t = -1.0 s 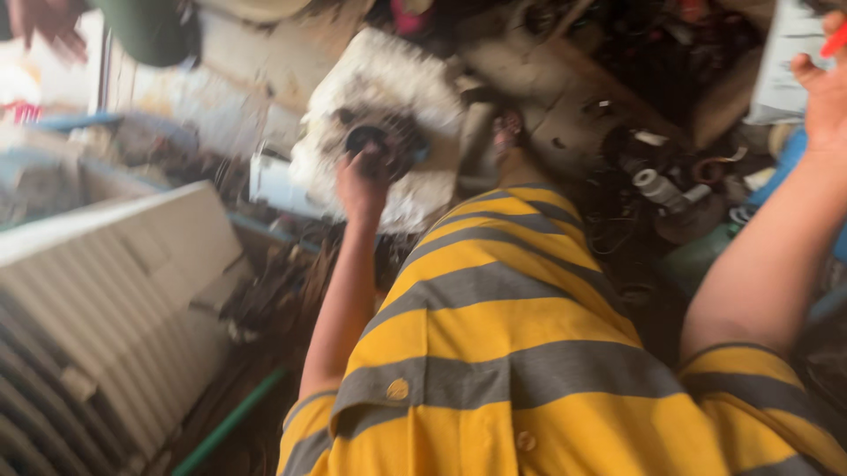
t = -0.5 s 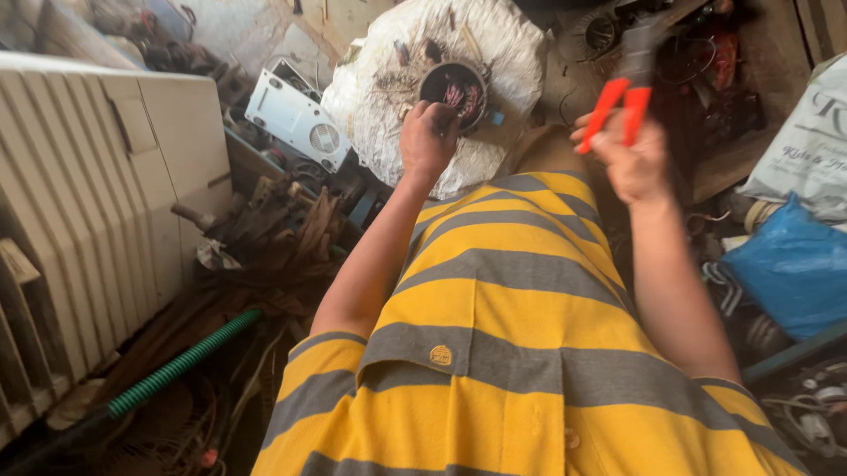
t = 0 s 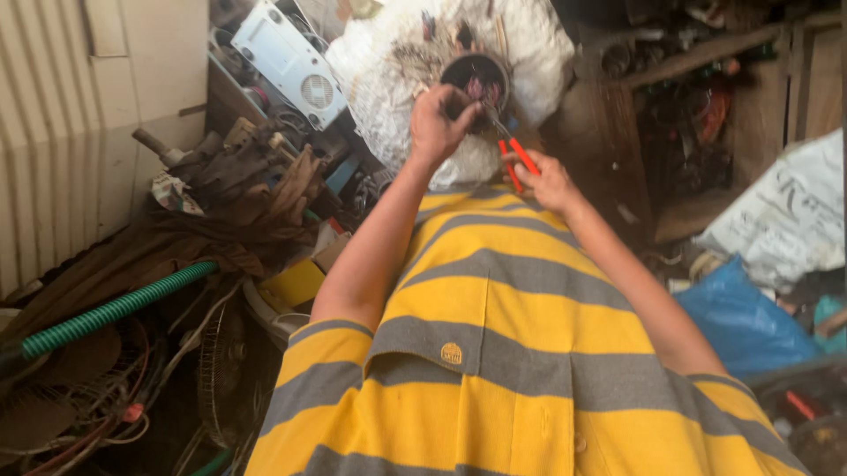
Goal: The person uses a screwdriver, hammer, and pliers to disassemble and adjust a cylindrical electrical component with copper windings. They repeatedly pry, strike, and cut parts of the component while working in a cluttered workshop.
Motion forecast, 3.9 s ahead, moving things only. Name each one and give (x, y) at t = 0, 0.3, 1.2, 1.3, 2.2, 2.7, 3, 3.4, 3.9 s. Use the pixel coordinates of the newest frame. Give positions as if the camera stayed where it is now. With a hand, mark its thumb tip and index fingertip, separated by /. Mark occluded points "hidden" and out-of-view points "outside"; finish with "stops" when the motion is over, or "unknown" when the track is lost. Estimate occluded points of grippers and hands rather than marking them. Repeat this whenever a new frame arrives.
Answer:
red-handled pliers: (508, 141) (506, 141) (483, 85) (477, 80) (514, 97) (510, 98) (553, 117) (564, 127) (569, 121)
left hand: (478, 107)/(465, 109) (478, 108)/(465, 110) (449, 91)/(440, 89) (447, 94)/(438, 92) (465, 97)/(451, 94) (489, 110)/(475, 102) (464, 80)/(472, 70) (474, 85)/(483, 77) (489, 52)/(479, 46)
right hand: (516, 169)/(506, 160) (513, 166)/(503, 159) (484, 111)/(495, 94) (485, 101)/(490, 89) (492, 124)/(510, 112) (493, 127)/(516, 112) (533, 144)/(552, 135) (541, 151)/(561, 147) (547, 145)/(564, 143)

